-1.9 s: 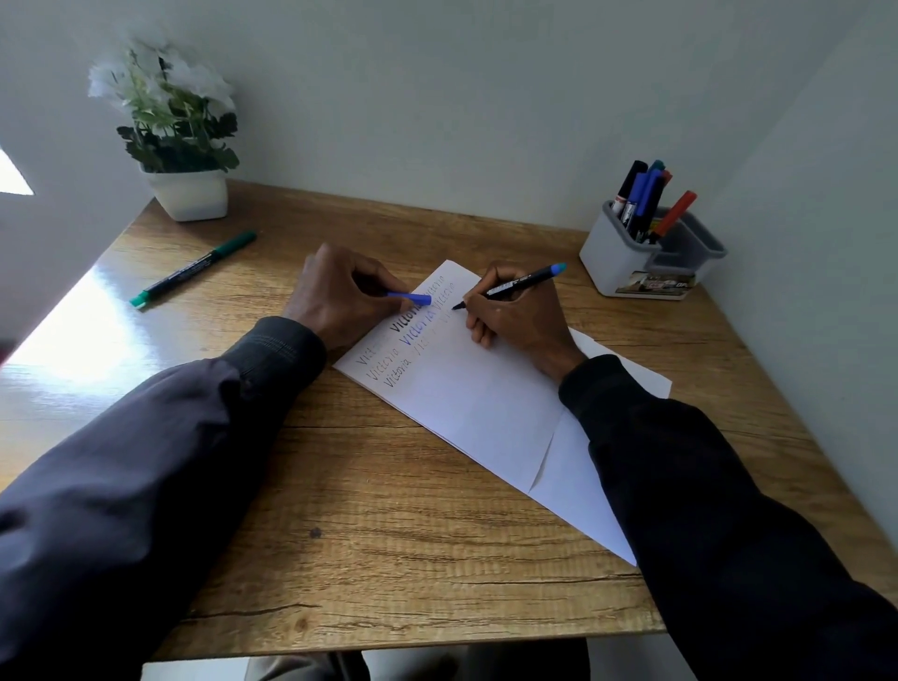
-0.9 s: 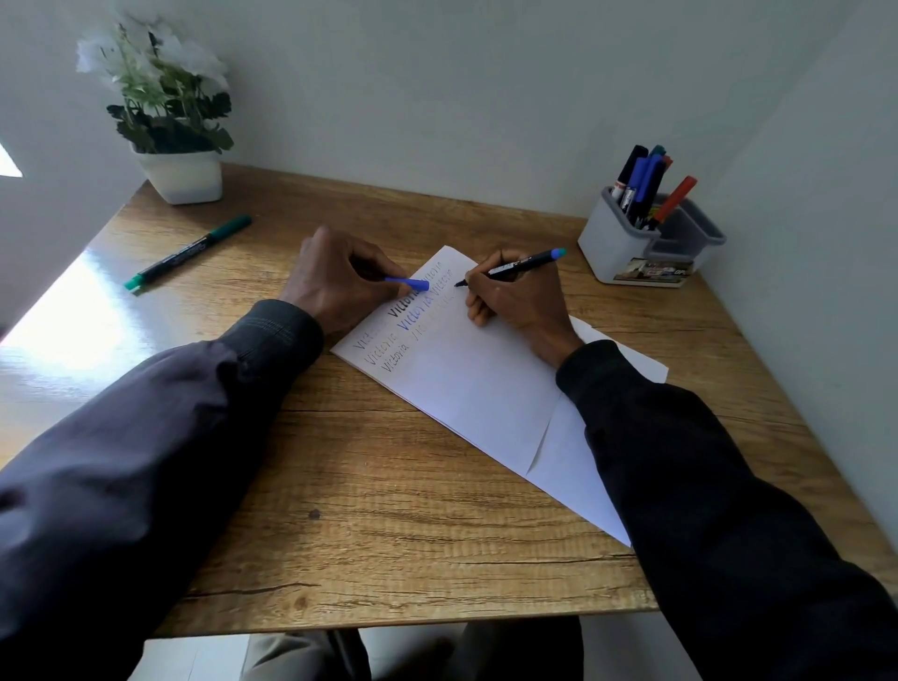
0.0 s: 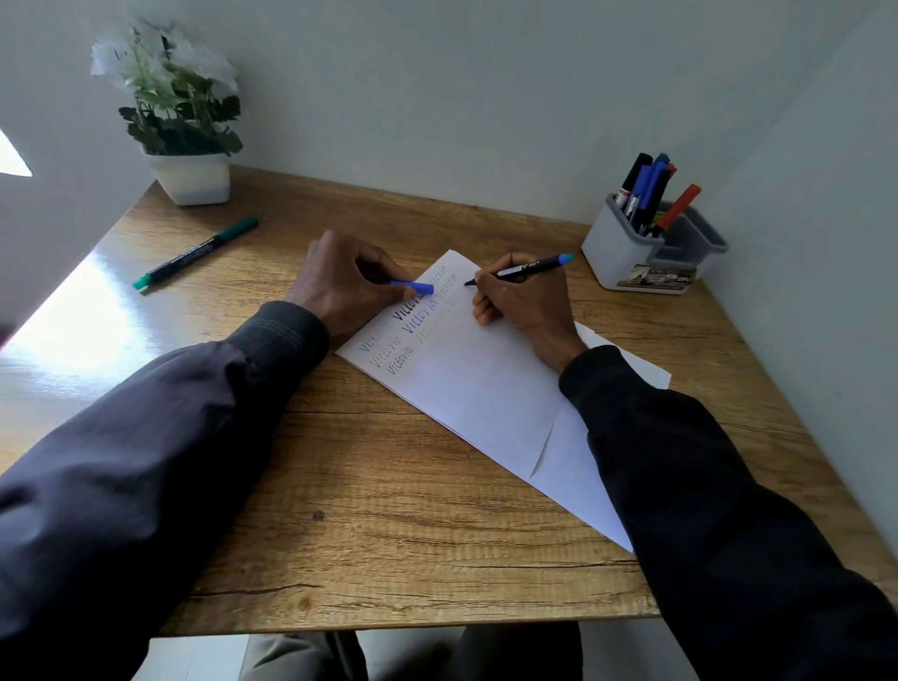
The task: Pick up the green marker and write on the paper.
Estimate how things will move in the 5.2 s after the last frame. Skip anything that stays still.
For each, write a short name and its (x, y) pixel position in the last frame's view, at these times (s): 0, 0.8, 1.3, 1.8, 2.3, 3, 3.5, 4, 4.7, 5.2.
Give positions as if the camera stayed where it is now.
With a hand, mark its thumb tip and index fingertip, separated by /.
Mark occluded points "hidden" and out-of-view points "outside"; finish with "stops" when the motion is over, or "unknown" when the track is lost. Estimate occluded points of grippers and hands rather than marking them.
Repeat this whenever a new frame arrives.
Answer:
black marker with blue end: (522, 271) (539, 262) (517, 264) (498, 269) (493, 261) (548, 253) (689, 194) (676, 197) (656, 216) (659, 214)
blue marker cap: (418, 288) (419, 285) (422, 265) (430, 268) (443, 263) (550, 189) (745, 153) (701, 166) (665, 203) (672, 196)
left hand: (417, 293)/(411, 279) (415, 289)/(411, 278) (412, 272)/(409, 262) (415, 274)/(419, 264) (431, 265)/(429, 252) (492, 219)/(486, 203) (412, 255)/(407, 240) (413, 253)/(408, 240) (363, 249)/(358, 237) (355, 255)/(348, 243)
right hand: (478, 278)/(481, 283) (490, 262)/(490, 261) (476, 264)/(476, 267) (481, 256)/(457, 262) (466, 247)/(464, 266) (537, 243)/(542, 228) (702, 184)/(764, 123) (683, 184)/(708, 147) (675, 196)/(685, 178) (687, 199)/(689, 182)

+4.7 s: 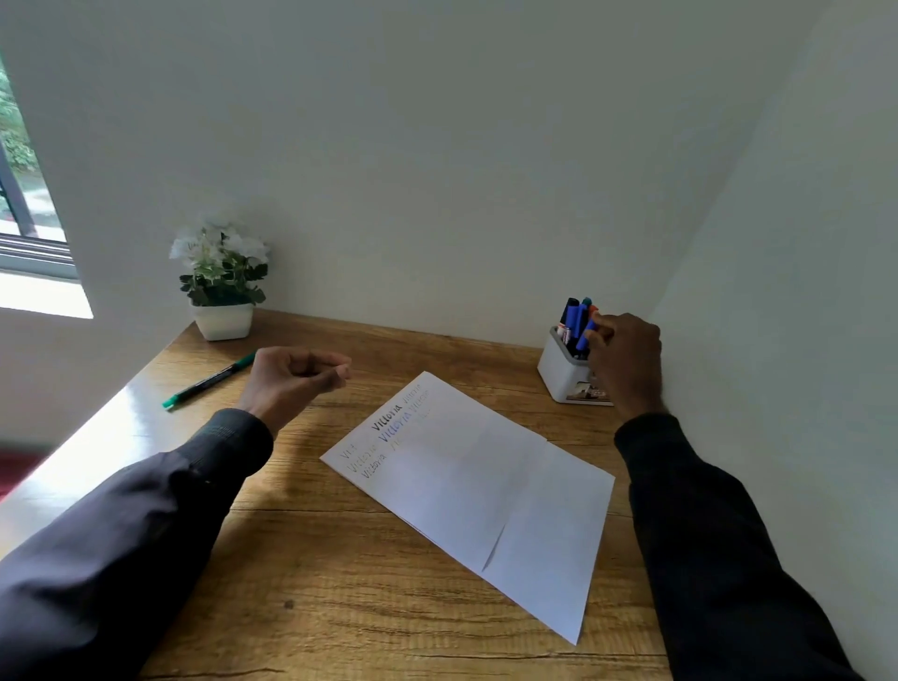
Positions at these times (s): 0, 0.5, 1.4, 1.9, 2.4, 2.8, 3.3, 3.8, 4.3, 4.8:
black marker with green end: (208, 383) (208, 383) (208, 383) (229, 387) (343, 345) (433, 328) (459, 357) (470, 360) (460, 418) (439, 453)
green marker cap: (244, 361) (244, 361) (244, 361) (296, 357) (351, 352) (395, 349) (416, 358) (422, 364) (376, 405) (377, 424)
left hand: (348, 373)/(346, 364) (341, 378)/(337, 369) (189, 402)/(185, 391) (168, 399)/(163, 389) (272, 377)/(269, 370) (384, 369)/(382, 349) (407, 366)/(405, 354) (407, 366)/(409, 361) (367, 408)/(371, 402) (369, 421)/(372, 415)
right hand: (594, 330)/(602, 316) (602, 332)/(602, 320) (312, 368)/(312, 366) (261, 381)/(238, 372) (362, 357)/(353, 349) (415, 340)/(414, 341) (440, 336)/(426, 355) (458, 344)/(423, 359) (413, 431)/(406, 438) (393, 466)/(400, 470)

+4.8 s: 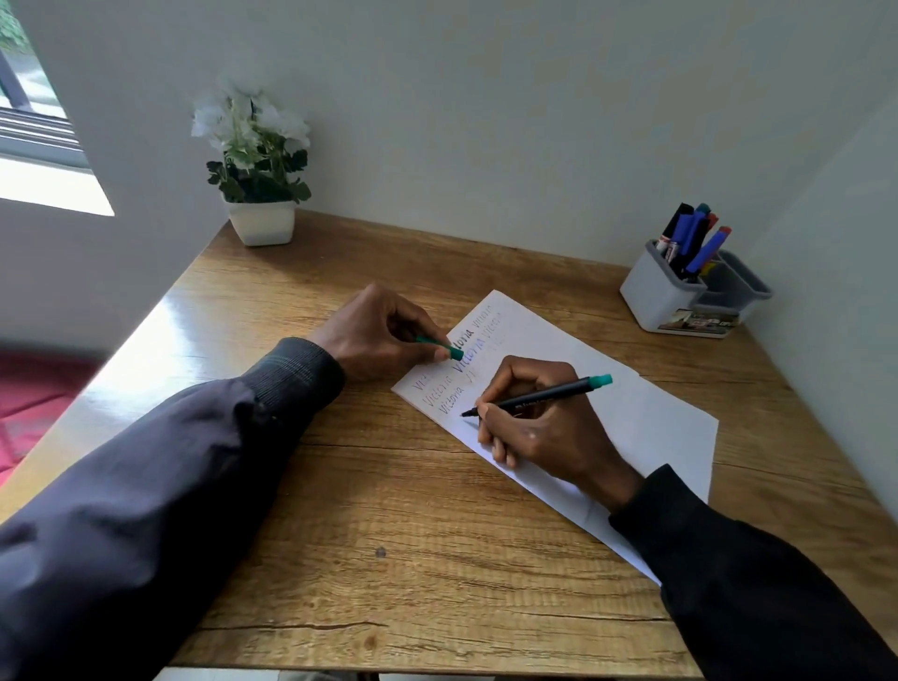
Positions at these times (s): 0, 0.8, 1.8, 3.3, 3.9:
right hand: (477, 403)/(487, 409) (474, 406)/(485, 413) (478, 392)/(490, 406) (488, 387)/(499, 399) (488, 381)/(496, 393)

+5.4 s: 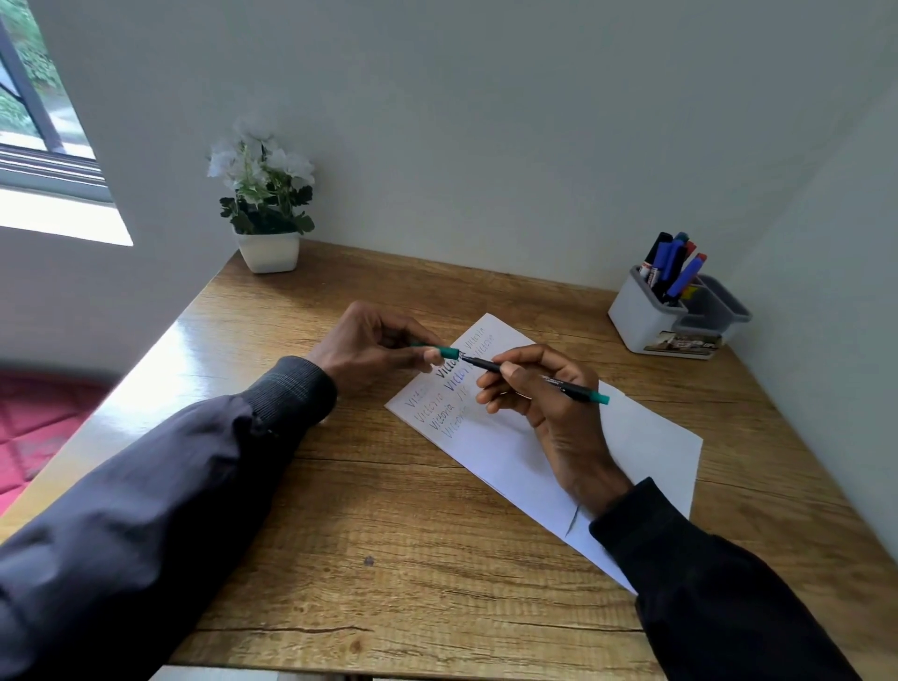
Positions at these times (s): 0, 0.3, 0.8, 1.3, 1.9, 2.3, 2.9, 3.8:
black marker with green end: (539, 379) (527, 378) (543, 369) (545, 341) (648, 313) (708, 234) hidden hidden
green marker cap: (445, 352) (450, 358) (479, 357) (506, 314) (679, 258) (742, 194) hidden hidden
left hand: (432, 356)/(438, 351) (435, 361)/(444, 356) (472, 359)/(480, 348) (517, 318)/(506, 307) (545, 310)/(537, 303) (537, 311)/(531, 307) (518, 311)/(514, 308) (486, 308)/(485, 309)
right hand: (506, 366)/(494, 363) (495, 368)/(492, 368) (500, 358)/(494, 357) (545, 345)/(545, 339) (650, 298)/(689, 229) (713, 220)/(755, 175) (694, 236)/(698, 246) (698, 254)/(712, 233)

